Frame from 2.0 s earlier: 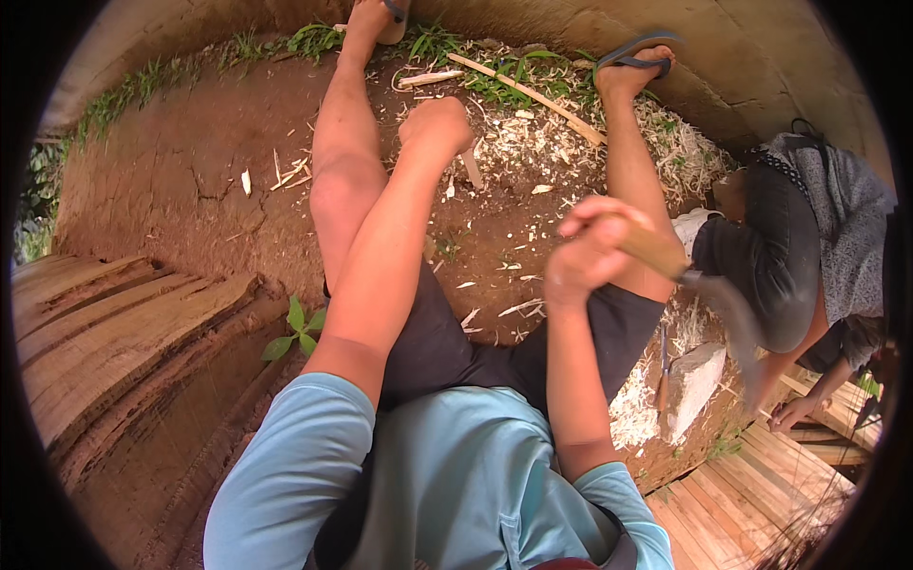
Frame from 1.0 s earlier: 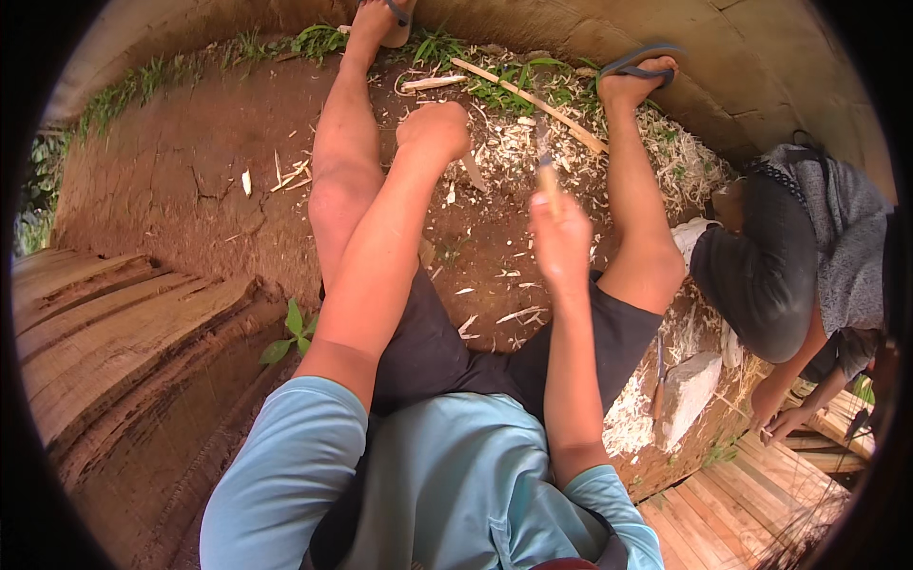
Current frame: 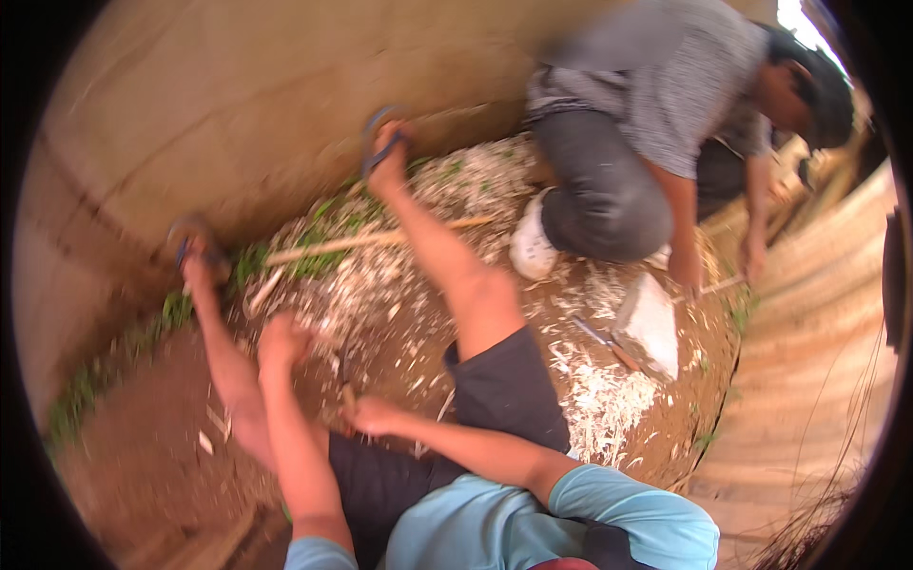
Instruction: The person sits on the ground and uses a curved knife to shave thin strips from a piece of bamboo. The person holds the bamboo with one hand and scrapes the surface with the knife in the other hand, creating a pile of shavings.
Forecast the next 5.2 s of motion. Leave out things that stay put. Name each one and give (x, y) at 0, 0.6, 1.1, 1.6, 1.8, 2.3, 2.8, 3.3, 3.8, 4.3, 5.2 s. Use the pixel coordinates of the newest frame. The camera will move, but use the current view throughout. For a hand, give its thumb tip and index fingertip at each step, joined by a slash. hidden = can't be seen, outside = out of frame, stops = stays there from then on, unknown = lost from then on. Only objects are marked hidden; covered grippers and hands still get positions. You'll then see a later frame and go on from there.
short pale bamboo strip: (317, 339) (333, 343) (340, 336) stops
left hand: (314, 329)/(299, 329) (330, 333)/(317, 336) (336, 331)/(323, 335) stops
right hand: (341, 411)/(357, 426) (360, 426)/(362, 408) (357, 426)/(368, 419) (360, 427)/(368, 416) (359, 427)/(368, 418) (368, 427)/(371, 417) (370, 427)/(367, 414) (370, 427)/(355, 401) (367, 428)/(368, 415) stops

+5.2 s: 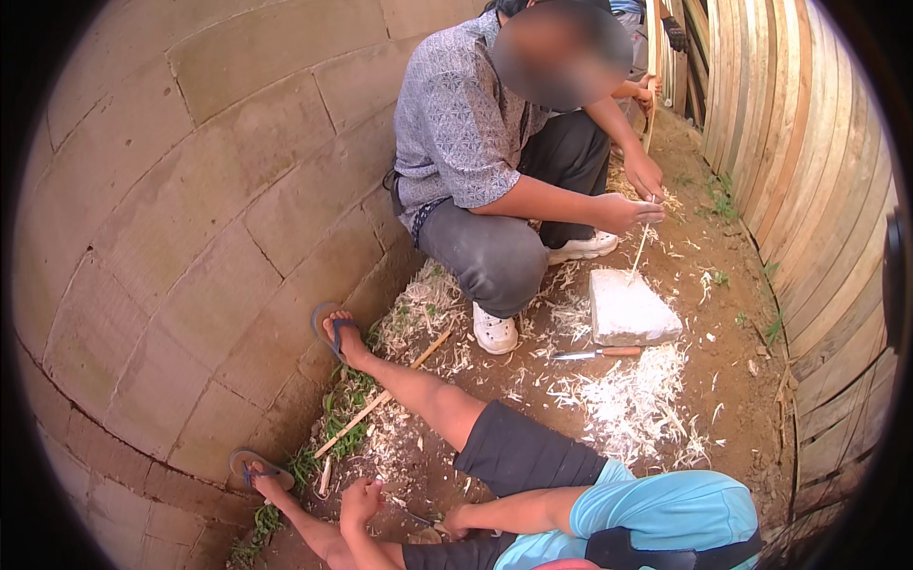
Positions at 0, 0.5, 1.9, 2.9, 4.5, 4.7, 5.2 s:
curved knife with wooden handle: (431, 523) (432, 524) hidden (352, 383) (347, 462) (347, 461) (339, 465)
short pale bamboo strip: (382, 483) (386, 485) (384, 482) (285, 449) (309, 460) (304, 463) (299, 473)
left hand: (379, 483)/(376, 489) (383, 485)/(379, 490) (379, 480)/(376, 483) (313, 481)/(302, 470) (309, 475)/(327, 478) (304, 477)/(324, 479) (300, 484)/(317, 481)

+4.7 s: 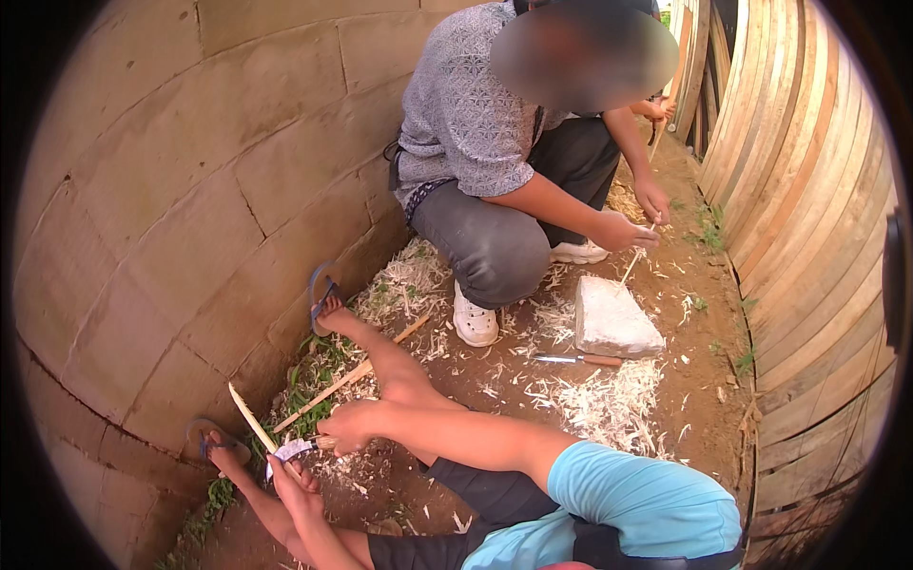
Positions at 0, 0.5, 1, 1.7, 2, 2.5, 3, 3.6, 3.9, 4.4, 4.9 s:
curved knife with wooden handle: (314, 443) (305, 447) (304, 447) (306, 450) (306, 451) (307, 450) (310, 442) (292, 417) (290, 425) (295, 428) (295, 366)
short pale bamboo strip: (267, 440) (260, 451) (258, 450) (257, 452) (256, 451) (259, 452) (262, 433) (263, 441) (270, 436) (275, 430) (300, 422)
left hand: (265, 456)/(287, 460) (261, 463)/(279, 461) (260, 463)/(278, 461) (259, 464)/(277, 462) (259, 463)/(277, 462) (260, 464)/(276, 462) (271, 456)/(293, 454) (267, 456)/(291, 460) (273, 453)/(298, 462) (280, 450)/(303, 461) (305, 448)/(329, 461)
right hand: (341, 457)/(331, 436) (349, 455)/(332, 428) (348, 454)/(335, 429) (347, 448)/(334, 425) (347, 448)/(335, 425) (349, 453)/(337, 430) (319, 448)/(289, 420) (318, 420)/(291, 411) (320, 427)/(292, 421) (318, 427)/(296, 422) (320, 379)/(297, 365)

